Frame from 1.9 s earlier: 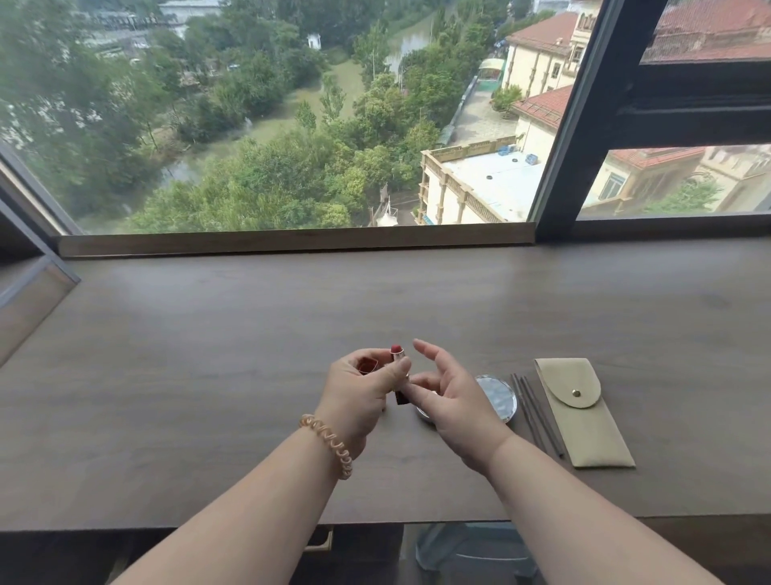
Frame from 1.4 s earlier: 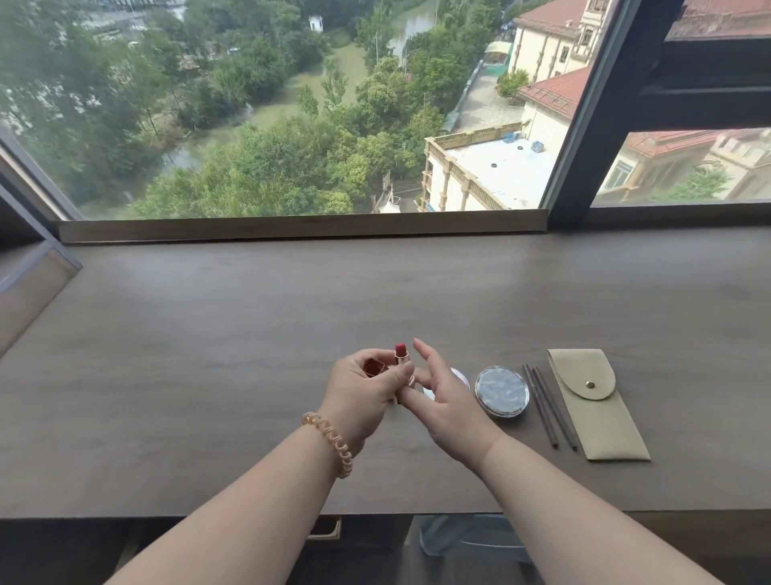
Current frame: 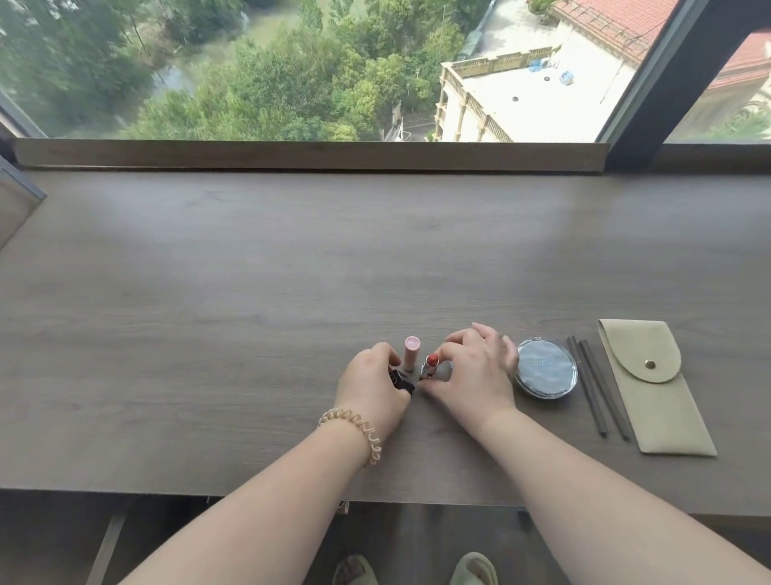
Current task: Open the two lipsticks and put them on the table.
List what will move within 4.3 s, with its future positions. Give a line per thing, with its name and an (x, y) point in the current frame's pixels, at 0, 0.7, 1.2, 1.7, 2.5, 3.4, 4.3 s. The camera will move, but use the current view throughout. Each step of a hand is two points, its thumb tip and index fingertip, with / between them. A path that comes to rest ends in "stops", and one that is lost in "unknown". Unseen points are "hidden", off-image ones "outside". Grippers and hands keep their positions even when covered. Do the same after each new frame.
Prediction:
pink lip gloss tube: (411, 356) (411, 356) (414, 344) (411, 261) (478, 282) (447, 297) (379, 291)
lip gloss cap with applicator: (412, 344) (412, 344) (427, 310) (447, 265) (524, 284) (481, 294) (489, 293)
left hand: (400, 381)/(398, 361) (412, 388)/(397, 340) (414, 329)/(421, 321) (391, 256)/(392, 255) (523, 288)/(506, 312) (472, 277)/(458, 344) (389, 300)/(397, 304)
right hand: (419, 374)/(431, 364) (427, 400)/(445, 345) (453, 435)/(467, 339) (493, 325)/(482, 297) (554, 204)/(534, 302) (479, 272)/(474, 310) (487, 311)/(485, 306)

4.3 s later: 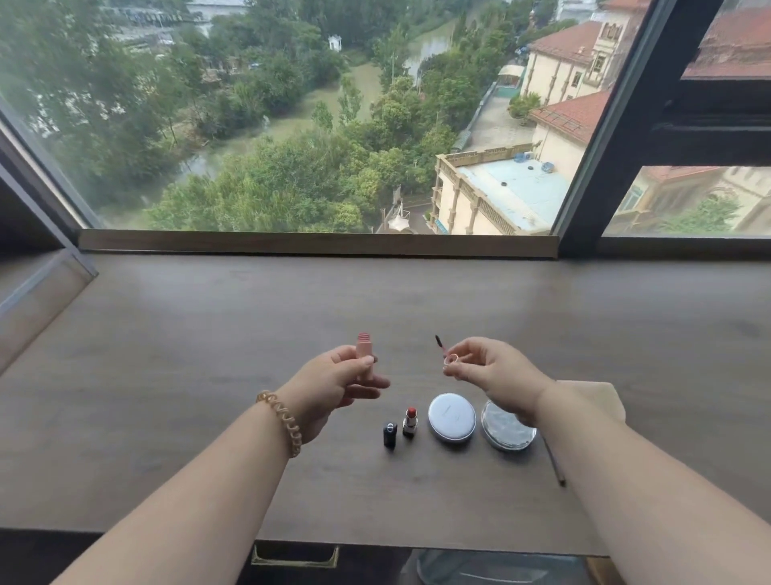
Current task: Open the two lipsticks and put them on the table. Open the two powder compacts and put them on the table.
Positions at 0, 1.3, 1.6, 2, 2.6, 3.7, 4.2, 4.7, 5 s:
pink lip gloss tube: (364, 353) (386, 398) stops
lip gloss cap with applicator: (449, 356) (407, 395) stops
round silver compact: (452, 417) (452, 417) (452, 417) (460, 383) (540, 349) (637, 340) (579, 350) (541, 389) (511, 409)
left hand: (371, 360)/(377, 363) (390, 391)/(389, 378) (379, 387)/(380, 350) (409, 362)/(397, 323) (559, 364)/(557, 338) (641, 340)/(643, 347) (571, 346)/(596, 360) (540, 422)/(527, 388) (508, 442)/(502, 419)
right hand: (447, 369)/(446, 366) (415, 405)/(406, 372) (438, 448)/(432, 389) (451, 405)/(455, 361) (553, 356)/(531, 332) (681, 328)/(607, 314) (592, 322)/(578, 330) (551, 316)/(548, 328) (514, 346)/(510, 351)

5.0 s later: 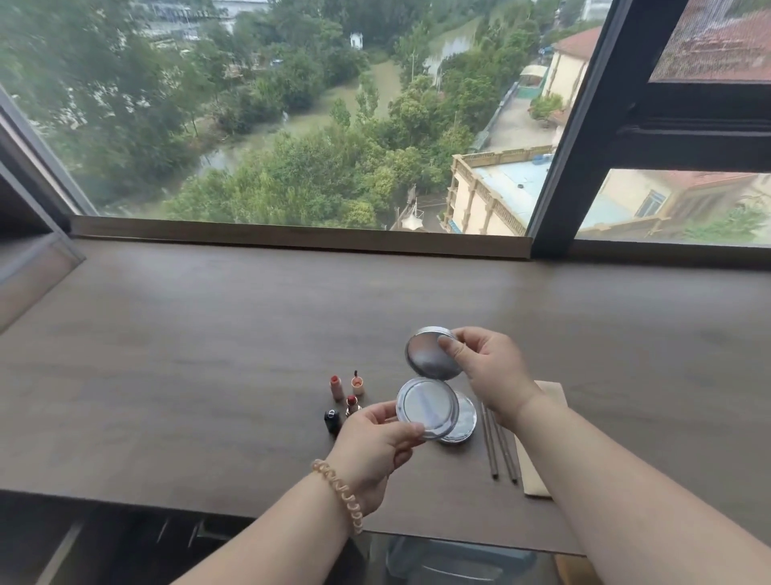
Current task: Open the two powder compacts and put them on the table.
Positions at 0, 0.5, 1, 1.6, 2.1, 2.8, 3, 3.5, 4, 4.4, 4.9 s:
round silver compact: (428, 399) (402, 422) (396, 423) (396, 415) stops
round compact with clear patterned lid: (454, 417) (449, 416) (448, 417) (469, 384) (487, 400) (464, 434) (463, 436) (451, 429) (451, 428) (454, 427) (462, 426)
left hand: (423, 431)/(421, 409) (406, 449)/(401, 431) (399, 438)/(376, 436) (494, 405)/(479, 373) (502, 424)/(503, 388) (467, 452)/(473, 422) (465, 458)/(464, 429) (453, 445)/(435, 428) (447, 444)/(427, 436) (451, 444)/(433, 441) (449, 429)/(431, 426)
right hand: (438, 339)/(433, 344) (450, 425)/(455, 391) (442, 437)/(446, 386) (483, 394)/(460, 370) (508, 378)/(479, 379) (470, 417)/(475, 391) (473, 399)/(476, 405) (454, 381)/(460, 393) (452, 382)/(458, 395) (454, 374)/(462, 391) (507, 412)/(513, 418)

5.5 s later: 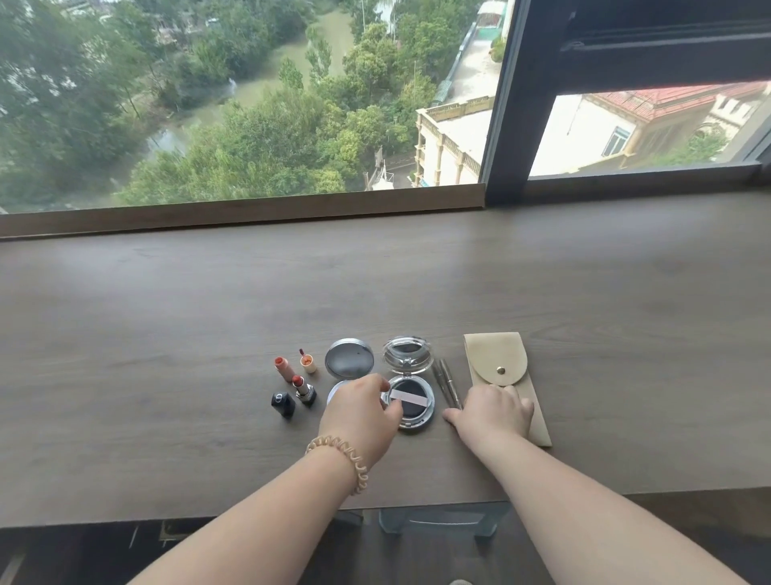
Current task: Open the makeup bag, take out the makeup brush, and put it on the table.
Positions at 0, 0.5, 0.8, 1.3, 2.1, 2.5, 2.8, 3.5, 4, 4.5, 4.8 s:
bunch of brown makeup pencils: (449, 391) (473, 377) (500, 386) (574, 377) (607, 338) (560, 342) (725, 298) (564, 344) (466, 388) (488, 391) (479, 391)
brown pencil caps: hidden hidden hidden hidden (555, 378) (518, 373) (438, 447) (437, 406) (434, 395) (443, 397) (446, 395)
left hand: (393, 389)/(387, 377) (445, 363)/(442, 310) (471, 345)/(482, 369) (543, 331)/(537, 372) (567, 379)/(578, 407) (529, 372)/(539, 402) (443, 446)/(450, 475) (444, 408)/(440, 430) (440, 400)/(433, 429) (449, 398)/(446, 419) (453, 394)/(437, 408)
right hand: (445, 403)/(468, 402) (478, 387)/(492, 392) (515, 391)/(525, 399) (582, 367)/(563, 366) (558, 308)/(556, 342) (526, 309)/(526, 342) (707, 269)/(694, 291) (533, 337)/(525, 327) (472, 409)/(445, 390) (492, 407)/(470, 390) (480, 410)/(462, 392)

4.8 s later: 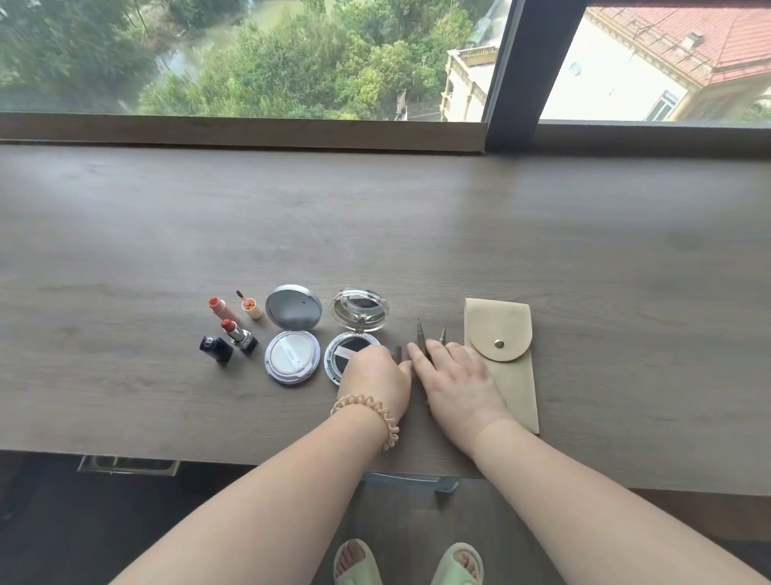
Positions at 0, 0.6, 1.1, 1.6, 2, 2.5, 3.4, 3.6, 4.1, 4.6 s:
beige makeup pouch: (501, 364) (501, 364) (501, 364) (505, 367) (521, 360) (608, 392) (553, 461) (567, 470) (572, 486) (620, 528)
bunch of metallic makeup brushes: hidden hidden hidden hidden hidden hidden (593, 332) (556, 315) (562, 338) (563, 359)
left hand: (406, 357)/(388, 369) (407, 354)/(392, 363) (412, 359)/(391, 348) (432, 348)/(414, 329) (462, 348)/(448, 330) (540, 368)/(563, 325) (530, 429)/(539, 373) (508, 411)/(512, 354) (519, 435)/(522, 376) (572, 472)/(549, 389)
right hand: (434, 377)/(420, 356) (450, 378)/(426, 354) (451, 405)/(437, 377) (488, 360)/(499, 308) (519, 328)/(528, 348) (536, 325)/(536, 308) (585, 210)/(596, 186) (571, 274)/(541, 276) (542, 370)/(547, 360) (563, 317)/(571, 311)

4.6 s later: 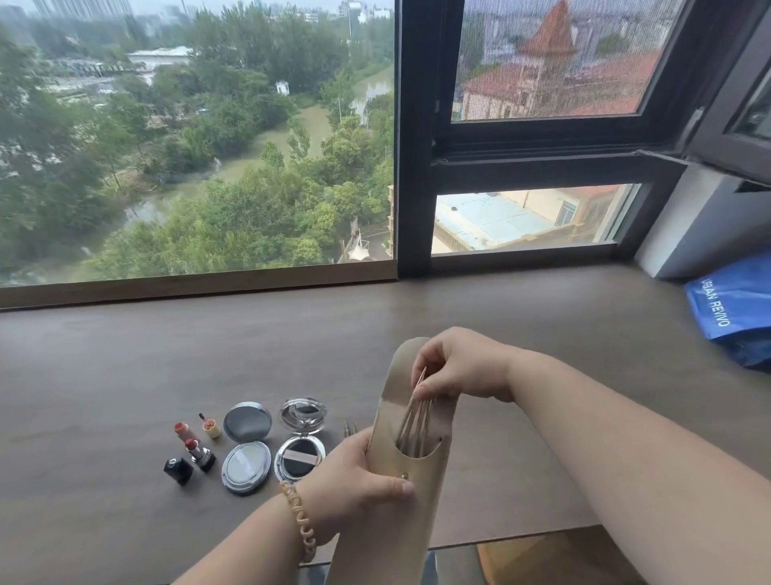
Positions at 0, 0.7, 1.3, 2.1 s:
beige makeup pouch: (395, 492) (404, 478) stops
bunch of metallic makeup brushes: (417, 422) (397, 400) (415, 420) (407, 422)
left hand: (421, 495)/(417, 446) (415, 465)/(412, 436) (405, 477)/(389, 460) (411, 491)/(401, 456)
right hand: (412, 395)/(413, 390) (420, 434)/(430, 437) (432, 462)/(432, 447) (421, 468)/(416, 441)

